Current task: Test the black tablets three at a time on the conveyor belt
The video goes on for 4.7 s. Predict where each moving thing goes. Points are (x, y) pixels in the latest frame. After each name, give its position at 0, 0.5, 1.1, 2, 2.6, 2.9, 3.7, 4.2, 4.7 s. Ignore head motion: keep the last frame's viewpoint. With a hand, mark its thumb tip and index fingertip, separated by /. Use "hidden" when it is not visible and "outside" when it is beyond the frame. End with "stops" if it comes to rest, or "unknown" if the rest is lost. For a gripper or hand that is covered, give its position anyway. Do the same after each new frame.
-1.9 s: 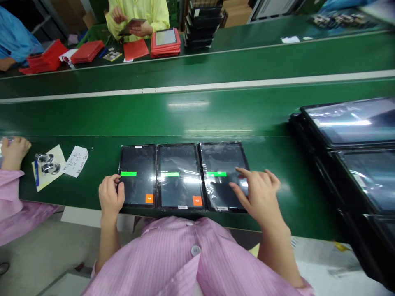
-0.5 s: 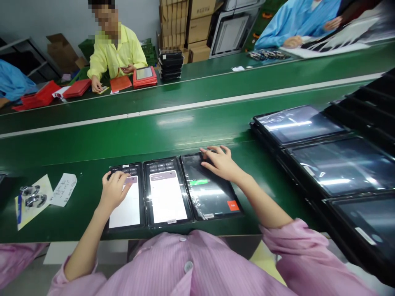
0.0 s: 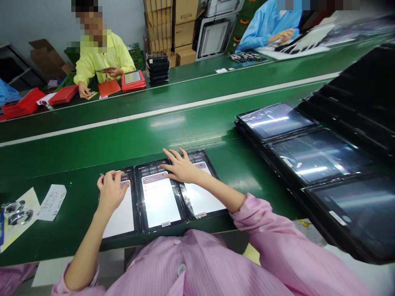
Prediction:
left hand: (127, 181)/(124, 176) (132, 166)/(131, 164) (155, 153)/(149, 164) (175, 161)/(171, 155) (146, 161)/(145, 148) (123, 174)/(122, 161) (117, 189)/(121, 178) (118, 212)/(125, 200) (129, 186)/(132, 176)
right hand: (166, 175)/(162, 166) (209, 146)/(201, 147) (215, 141)/(203, 144) (214, 141)/(197, 152) (196, 153)/(201, 145) (198, 152)/(201, 145) (169, 192)/(166, 174) (184, 195)/(178, 183) (190, 191)/(188, 179)

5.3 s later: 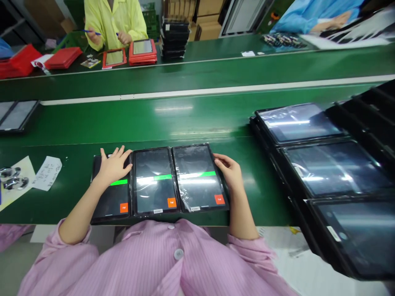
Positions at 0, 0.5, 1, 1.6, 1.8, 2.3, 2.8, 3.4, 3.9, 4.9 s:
left hand: (131, 162)/(131, 151) (132, 164)/(134, 151) (131, 160)/(133, 151) (162, 165)/(168, 151) (165, 171)/(173, 161) (162, 173)/(170, 160) (163, 172)/(170, 160) (148, 213)/(155, 197) (136, 160)/(141, 147) (135, 161)/(139, 148)
right hand: (215, 160)/(214, 155) (213, 163)/(214, 159) (213, 162)/(213, 155) (214, 161)/(213, 154) (214, 161)/(213, 154) (214, 162)/(212, 155) (214, 162)/(212, 155) (213, 160)/(212, 153) (172, 159)/(173, 148) (187, 164)/(185, 156)

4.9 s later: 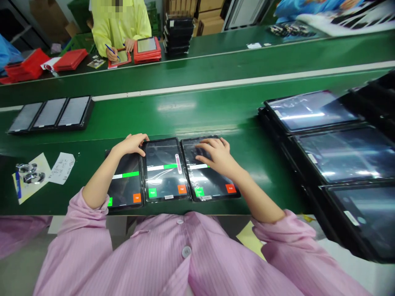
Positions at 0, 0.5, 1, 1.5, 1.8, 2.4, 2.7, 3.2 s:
left hand: (144, 155)/(147, 143) (144, 154)/(146, 143) (143, 154)/(148, 143) (147, 195)/(153, 190) (144, 202)/(150, 194) (119, 176)/(121, 170) (139, 150)/(139, 146) (140, 149)/(138, 147)
right hand: (197, 155)/(195, 148) (201, 163)/(195, 158) (207, 186)/(200, 183) (216, 191)/(208, 189) (224, 181)/(216, 178) (222, 145)/(221, 141) (221, 146)/(220, 143) (221, 145)/(225, 140)

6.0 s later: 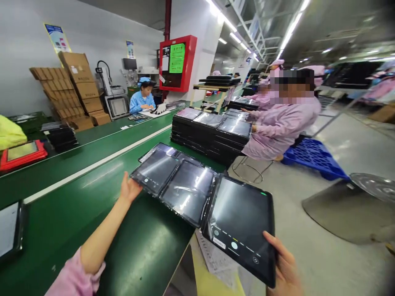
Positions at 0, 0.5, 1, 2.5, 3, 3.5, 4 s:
tray of three black tablets: (188, 191) (186, 171) stops
tray of three black tablets: (6, 231) (6, 231) (6, 231) outside (11, 273) outside outside
right hand: (258, 234)/(258, 228) (233, 198)/(233, 198) unknown

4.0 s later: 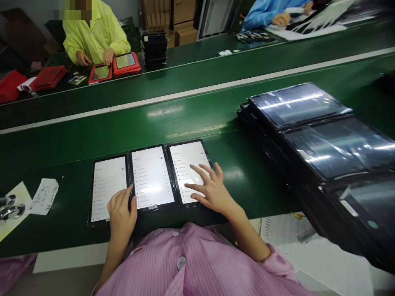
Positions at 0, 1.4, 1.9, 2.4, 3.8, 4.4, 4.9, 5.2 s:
left hand: (134, 197)/(133, 187) (136, 201)/(123, 189) (89, 215)/(69, 205) (129, 201)/(117, 185) (126, 192)/(118, 180) (100, 198)/(96, 187) (121, 177)/(115, 166) (126, 176)/(121, 167)
right hand: (189, 195)/(184, 185) (196, 186)/(190, 176) (201, 182)/(198, 170) (190, 179)/(187, 167) (214, 176)/(221, 158) (206, 174)/(214, 154) (155, 161)/(152, 147) (148, 167)/(146, 152)

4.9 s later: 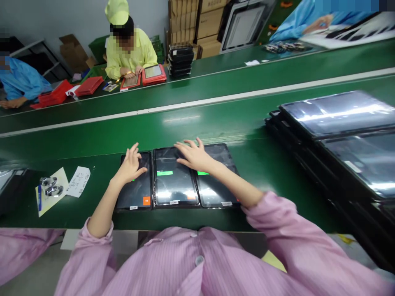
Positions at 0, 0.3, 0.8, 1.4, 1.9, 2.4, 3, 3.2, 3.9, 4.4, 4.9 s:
left hand: (147, 171)/(141, 161) (151, 172)/(146, 163) (140, 186)/(138, 174) (144, 164)/(142, 158) (145, 151)/(145, 149) (151, 145)/(149, 150) (188, 138)/(182, 148) (191, 146)/(186, 151) (179, 151)/(181, 139) (143, 154)/(142, 151) (127, 174)/(132, 170)
right hand: (179, 160)/(176, 148) (172, 165)/(170, 152) (211, 161)/(209, 146) (182, 163)/(179, 151) (230, 147)/(223, 148) (253, 143)/(236, 143) (232, 142)/(218, 145) (231, 142)/(218, 148) (233, 148)/(217, 150) (241, 146)/(226, 146) (233, 173)/(222, 167)

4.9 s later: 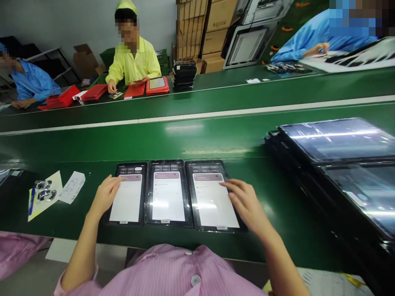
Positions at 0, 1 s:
left hand: (120, 183)/(127, 179) (133, 201)/(134, 185)
right hand: (229, 192)/(218, 183) (189, 199)/(186, 183)

